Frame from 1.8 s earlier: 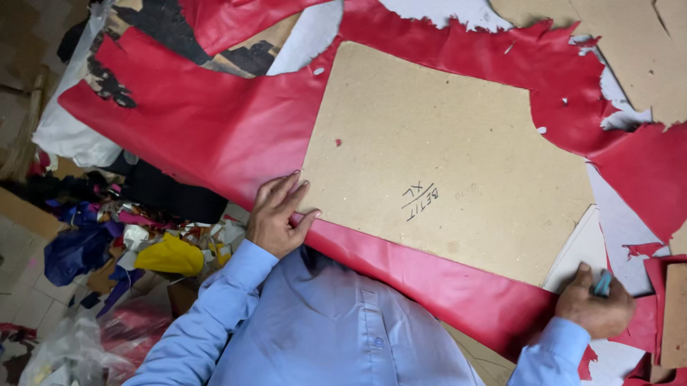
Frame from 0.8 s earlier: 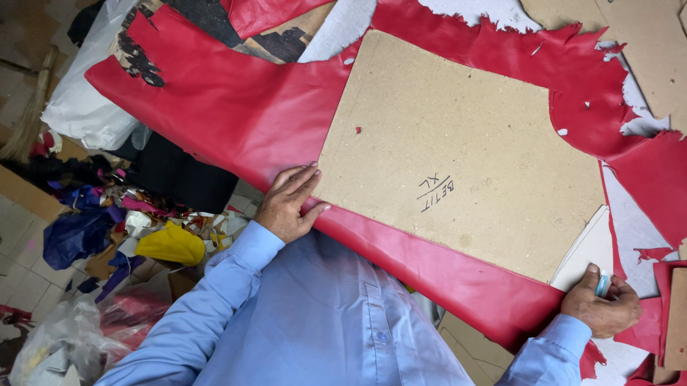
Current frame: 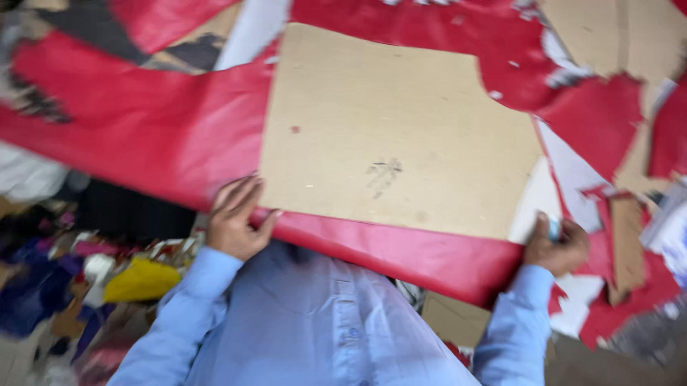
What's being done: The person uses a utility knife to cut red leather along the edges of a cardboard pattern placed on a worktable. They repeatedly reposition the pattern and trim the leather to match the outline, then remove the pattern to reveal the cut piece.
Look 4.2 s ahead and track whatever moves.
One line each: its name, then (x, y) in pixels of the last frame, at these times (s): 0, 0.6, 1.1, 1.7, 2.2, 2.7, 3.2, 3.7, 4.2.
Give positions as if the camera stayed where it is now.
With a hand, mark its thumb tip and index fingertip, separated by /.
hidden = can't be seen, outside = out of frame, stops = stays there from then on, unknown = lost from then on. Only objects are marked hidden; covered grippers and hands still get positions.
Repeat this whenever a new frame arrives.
large cardboard pattern marked BETIT XL: (399, 139) (377, 136) (380, 131) (409, 142) (404, 135) (383, 115) stops
teal utility knife: (555, 229) (590, 239) (606, 243) (559, 256) (550, 246) (438, 156) (209, 106) (215, 115) (212, 2)
left hand: (276, 212)/(260, 183) (280, 211)/(267, 186) (276, 213)/(262, 187) (276, 212)/(263, 184) (272, 213)/(258, 184) (268, 221)/(267, 212) (316, 222)/(307, 179) (309, 231)/(302, 187) (306, 225)/(302, 188)
right hand: (539, 215)/(563, 222) (564, 232)/(582, 228) (568, 238)/(578, 238) (522, 241)/(552, 226) (525, 240)/(549, 228) (450, 152)/(444, 135) (255, 148)/(227, 168) (259, 173)/(241, 174) (266, 70)/(242, 84)

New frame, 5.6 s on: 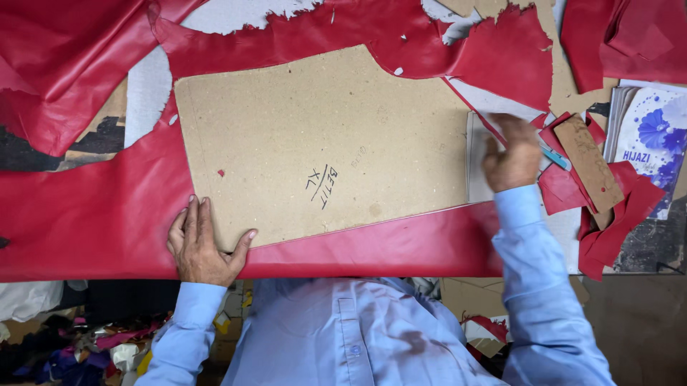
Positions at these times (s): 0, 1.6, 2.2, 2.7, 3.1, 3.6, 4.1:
large cardboard pattern marked BETIT XL: (320, 148) (449, 0) hidden hidden hidden hidden hidden
large red leather panel: hidden (348, 150) (348, 150) (348, 150) (354, 149) (370, 161) (381, 196)
left hand: (253, 234)/(204, 201) (270, 233)/(218, 188) (273, 232)/(229, 190) (254, 210)/(216, 184) (241, 192)/(197, 171) (232, 202)/(229, 175) (275, 238)/(254, 201)
right hand: (486, 140)/(487, 123) (513, 0)/outside (494, 219)/(508, 211) (512, 265)/(530, 254) (536, 184)/(561, 167) (524, 167)/(532, 176) (522, 209)/(530, 205)

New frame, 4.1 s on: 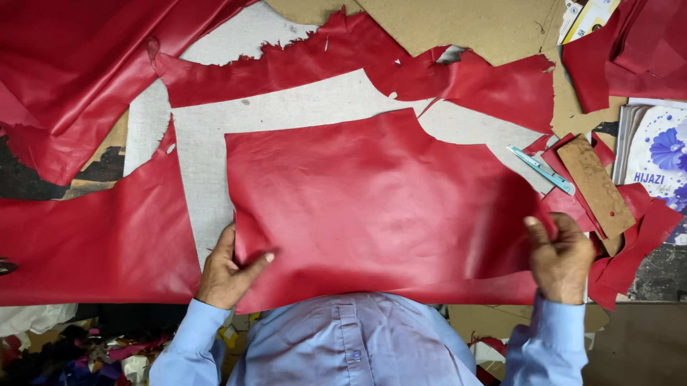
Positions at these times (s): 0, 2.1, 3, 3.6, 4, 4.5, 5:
red leather hide: (145, 252) (178, 246) (168, 246) stops
large red leather panel: (376, 209) (457, 63) stops
small rectangular cardboard pattern: (596, 186) (596, 186) (601, 176) (612, 151) (429, 168) stops
right hand: (519, 221)/(528, 217) (442, 181)/(461, 168) (575, 217)/(609, 193) (572, 198)/(580, 188) (437, 200)/(448, 183) (442, 197)/(452, 186) (452, 198)/(458, 194)

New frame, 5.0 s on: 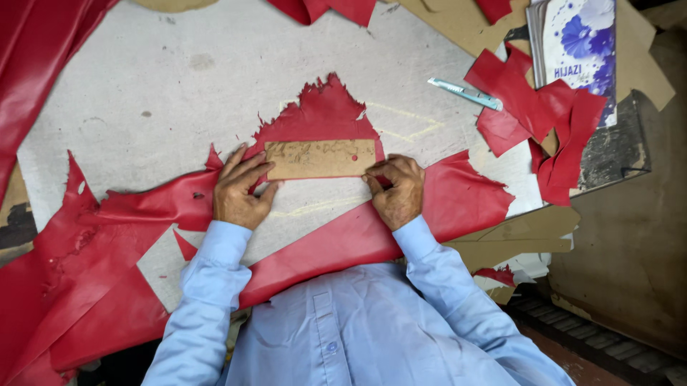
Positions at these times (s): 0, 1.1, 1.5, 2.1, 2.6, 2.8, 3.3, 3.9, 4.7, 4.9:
teal utility knife: (467, 94) hidden hidden (238, 133) (353, 191) (356, 192) (377, 151) (253, 139) hidden hidden
small rectangular cardboard pattern: (320, 159) (291, 162) (291, 162) (291, 162) (303, 168) (307, 168) (308, 185) stops
left hand: (280, 183)/(274, 166) (336, 233)/(318, 174) (334, 236)/(316, 175) (301, 201)/(285, 171) (258, 187)/(261, 176) (254, 186)/(259, 174) (315, 229)/(297, 196) (330, 235)/(305, 200) (344, 238)/(315, 200) (342, 225)/(323, 193)
right hand: (372, 175)/(376, 169) (272, 166)/(237, 170) (256, 156)/(240, 161) (258, 137)/(242, 128) (345, 184)/(346, 164) (346, 187)/(350, 162) (364, 144)/(361, 128) (272, 178)/(253, 189) (323, 163)/(313, 160) (424, 162)/(419, 160)

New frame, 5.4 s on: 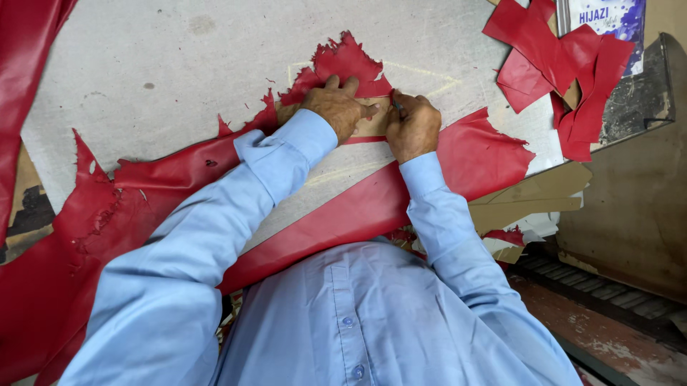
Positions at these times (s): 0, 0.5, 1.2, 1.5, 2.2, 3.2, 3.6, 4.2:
teal utility knife: hidden (394, 163) hidden hidden (415, 122) (396, 174) (412, 175) (616, 55)
small rectangular cardboard pattern: (360, 118) (360, 118) (360, 118) (360, 118) (324, 117) (332, 91) (397, 145) (567, 46)
small red leather rectangle: hidden hidden hidden hidden (351, 131) (351, 131) (366, 122) (346, 147)
jagged triangular red leather scrap: (343, 62) (343, 62) (343, 62) (343, 62) (343, 62) (313, 28) (314, 65) (314, 65)
left hand: (350, 128)/(380, 113) (324, 126)/(354, 112) (291, 112)/(310, 101) (285, 115)/(310, 103) (291, 136)/(299, 108) (313, 133)/(309, 88) (388, 182)/(380, 146) (348, 151)/(340, 136)
right hand: (395, 112)/(397, 94) (392, 164)/(385, 147) (282, 146)/(262, 142) (284, 151)/(263, 145) (417, 133)/(415, 121) (368, 164)/(368, 152) (391, 158)/(401, 160) (552, 52)/(600, 39)

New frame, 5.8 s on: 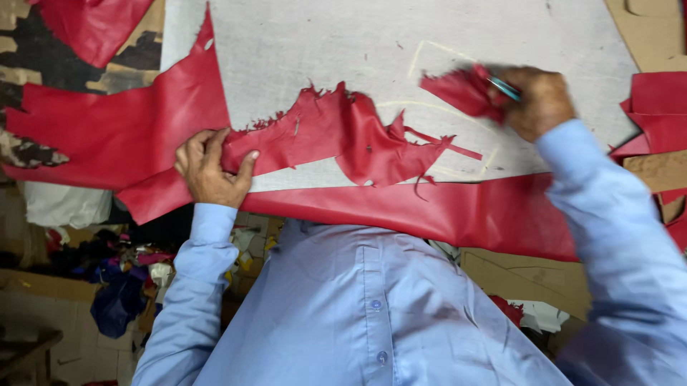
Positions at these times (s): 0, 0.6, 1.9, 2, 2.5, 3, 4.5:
teal utility knife: (505, 89) (451, 124) (557, 117) (522, 92) (519, 218) (526, 270) (636, 143)
red leather hide: (150, 134) (150, 134) (150, 134) (150, 134) (150, 134) (220, 161) (361, 135)
long ragged red leather strip: (306, 137) (329, 113) (439, 87) (441, 87) (475, 195) hidden hidden
left hand: (255, 156)/(228, 133) (259, 114)/(244, 97) (360, 91)/(340, 65) (378, 93)/(366, 77) (361, 145)/(371, 114) (197, 133)/(164, 99) (158, 45)/(98, 10)
right hand: (504, 121)/(495, 112) (427, 129)/(444, 119) (511, 108)/(522, 107) (488, 97)/(516, 85) (499, 222)/(498, 209) (512, 270)/(512, 261) (610, 156)/(633, 156)

